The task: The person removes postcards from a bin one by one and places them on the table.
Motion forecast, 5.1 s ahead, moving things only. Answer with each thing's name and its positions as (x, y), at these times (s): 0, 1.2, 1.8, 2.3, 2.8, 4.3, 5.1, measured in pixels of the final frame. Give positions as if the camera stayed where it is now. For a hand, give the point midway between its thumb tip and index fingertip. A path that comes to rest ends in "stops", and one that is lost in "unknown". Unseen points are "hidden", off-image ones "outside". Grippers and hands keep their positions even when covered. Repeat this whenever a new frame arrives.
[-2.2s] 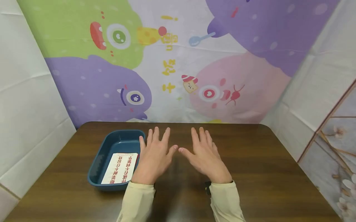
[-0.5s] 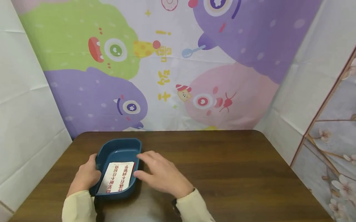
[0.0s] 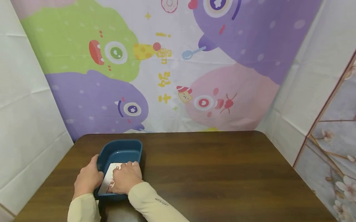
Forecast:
white postcard with two columns of bold red characters: (112, 175) (115, 168) (114, 169) (111, 170) (122, 158) (164, 172) (160, 173)
right hand: (114, 179) (113, 175) (111, 173) (123, 163) (136, 150) (171, 164) (167, 168)

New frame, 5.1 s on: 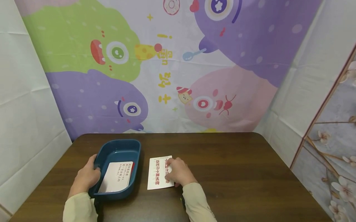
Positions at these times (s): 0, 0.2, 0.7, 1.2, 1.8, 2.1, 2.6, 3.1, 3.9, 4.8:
white postcard with two columns of bold red characters: (160, 172) (160, 172) (160, 173) (159, 173) (151, 173) stops
white postcard with small text columns and red-patterned edge: (117, 176) (117, 176) (117, 176) (117, 176) (117, 176) (112, 178) (111, 175) (112, 172) (115, 167) (113, 167)
right hand: (166, 168) (166, 169) (165, 169) (165, 170) (134, 162) (118, 170) (116, 179) (113, 180) (111, 172) (114, 170)

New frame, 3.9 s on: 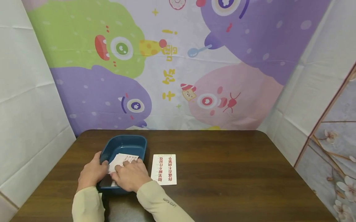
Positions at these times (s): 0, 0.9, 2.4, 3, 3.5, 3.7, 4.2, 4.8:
white postcard with small text columns and red-patterned edge: (118, 163) (117, 163) (164, 147) (176, 148) (175, 160) (175, 166) (172, 168) (172, 168)
right hand: (115, 168) (118, 167) (173, 144) (185, 141) (184, 154) (182, 156) (180, 159) (179, 155)

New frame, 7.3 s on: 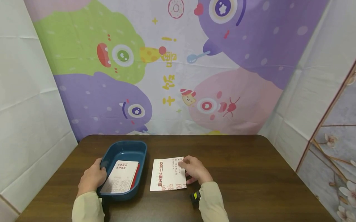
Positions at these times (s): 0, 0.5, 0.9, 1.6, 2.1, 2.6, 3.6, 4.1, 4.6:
right hand: (178, 160) (178, 160) (179, 161) (179, 160) (178, 160) (167, 159) (123, 182) stops

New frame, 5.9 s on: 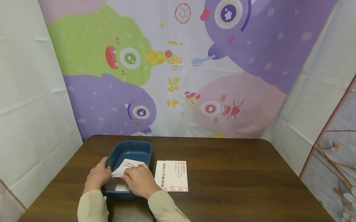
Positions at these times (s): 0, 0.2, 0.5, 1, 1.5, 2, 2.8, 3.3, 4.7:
white postcard with two-line red heading and faint outline characters: (125, 168) (125, 168) (124, 168) (125, 168) (124, 167) (141, 146) (186, 137) (198, 138) (186, 173)
right hand: (125, 174) (124, 173) (125, 172) (128, 167) (133, 158) (153, 150) (195, 139) (206, 142) (194, 169)

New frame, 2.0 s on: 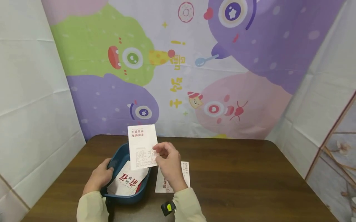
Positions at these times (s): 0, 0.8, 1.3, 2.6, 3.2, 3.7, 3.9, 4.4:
white postcard with two-line red heading and faint outline characters: (143, 147) (188, 138) (201, 139) (189, 174) stops
right hand: (156, 151) (197, 140) (209, 143) (197, 170) (195, 172) unknown

